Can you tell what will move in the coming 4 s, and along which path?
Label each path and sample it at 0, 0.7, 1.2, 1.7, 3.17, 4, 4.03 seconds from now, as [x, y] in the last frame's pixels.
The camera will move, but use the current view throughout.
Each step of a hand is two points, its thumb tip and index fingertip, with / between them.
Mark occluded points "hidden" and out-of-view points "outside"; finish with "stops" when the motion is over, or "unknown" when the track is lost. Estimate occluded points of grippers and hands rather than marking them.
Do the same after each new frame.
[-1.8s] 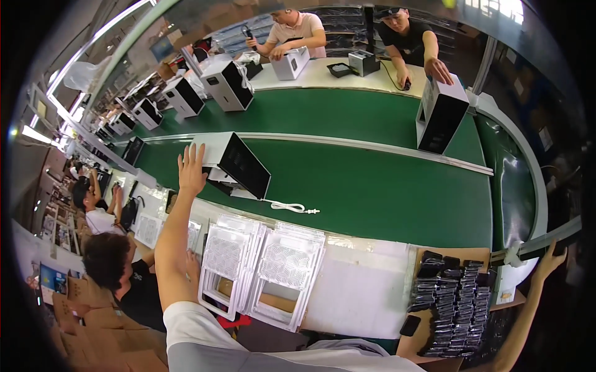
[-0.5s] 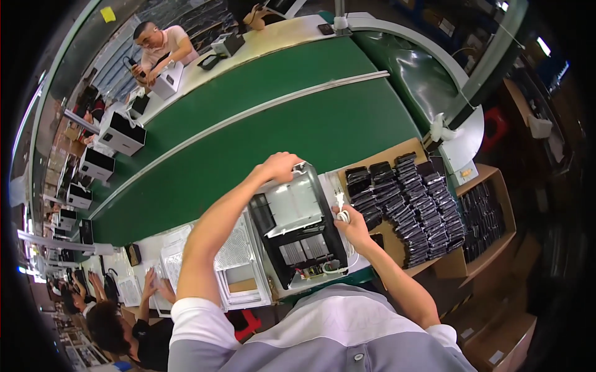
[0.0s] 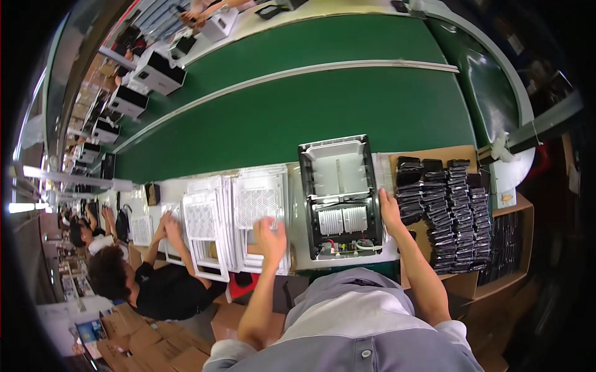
white patterned grille panel: [261, 219] [303, 229] [363, 209] [346, 203] [335, 196] [325, 189] [325, 189]
left hand: [279, 224]/[273, 221] [256, 281]/[254, 276] [293, 181]/[287, 164] [321, 150]/[321, 142] [340, 144]/[337, 133] [331, 254]/[326, 248] [331, 254]/[326, 247]
right hand: [382, 190]/[379, 191] [380, 202]/[406, 146] [429, 240]/[414, 229] [366, 252]/[353, 268] [307, 238]/[322, 209] [397, 256]/[399, 250] [397, 256]/[398, 250]

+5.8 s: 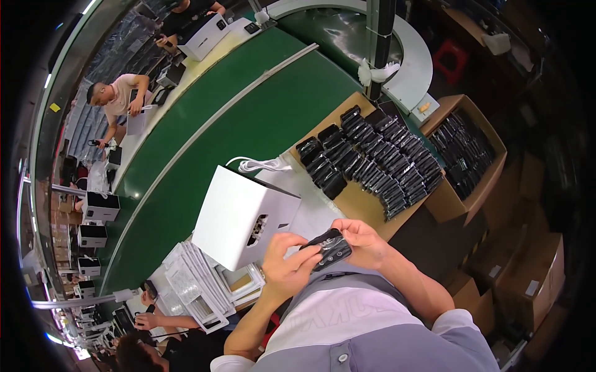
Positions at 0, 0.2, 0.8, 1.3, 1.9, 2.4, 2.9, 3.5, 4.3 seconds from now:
white and black appliance with power cord: [244, 217] [244, 217] [244, 217] [244, 217] [244, 217] [245, 220] [246, 232] [253, 226] [255, 223]
small black control panel: [326, 249] [330, 256] [322, 239] [316, 241] [312, 238] [302, 234] [294, 223] [302, 220] [306, 219]
left hand: [314, 251]/[312, 247] [302, 244]/[304, 237] [309, 242]/[314, 245] [308, 247]/[309, 251] [313, 256]/[308, 240] [221, 205]/[220, 204] [212, 224]/[216, 225] [274, 244]/[273, 233] [266, 226]/[264, 224]
right hand: [345, 229]/[335, 232] [347, 233]/[338, 239] [342, 230]/[332, 236] [329, 240]/[334, 239] [317, 238]/[317, 242] [309, 231]/[313, 239] [289, 224]/[301, 231] [295, 222]/[306, 229] [297, 220]/[307, 228]

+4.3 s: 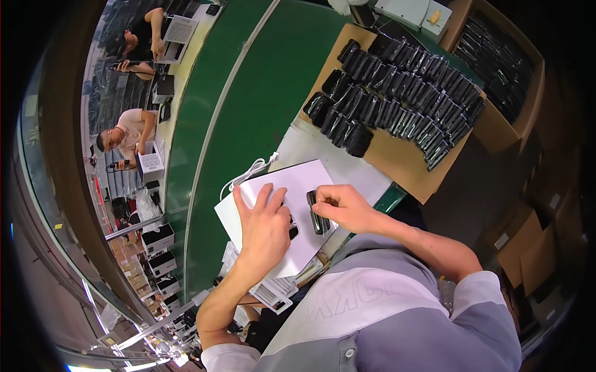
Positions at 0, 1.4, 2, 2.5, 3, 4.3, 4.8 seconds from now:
white and black appliance with power cord: [277, 216] [268, 218] [266, 222] [271, 228] [276, 218] [190, 58] [182, 91]
small black control panel: [318, 212] [287, 221] [290, 219] [303, 224] [289, 215] [181, 45] hidden
left hand: [284, 221]/[281, 220] [246, 221]/[221, 205] [249, 218]/[223, 201] [254, 221]/[227, 204] [252, 231]/[255, 224] [152, 69]/[158, 67] [158, 98]/[156, 101]
right hand: [315, 207]/[330, 211] [285, 227]/[299, 222] [294, 234]/[305, 227] [317, 245]/[319, 235] [300, 204]/[297, 211] outside unknown

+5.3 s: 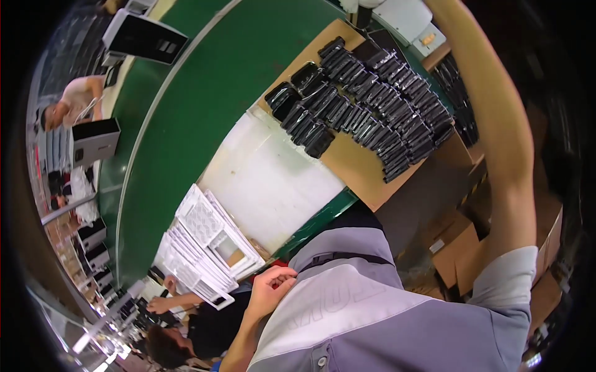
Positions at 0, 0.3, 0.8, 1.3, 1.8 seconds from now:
left hand: [293, 282]/[294, 275] [314, 304]/[314, 295] [332, 281]/[329, 279] [302, 313]/[301, 309] [228, 319]/[222, 307]

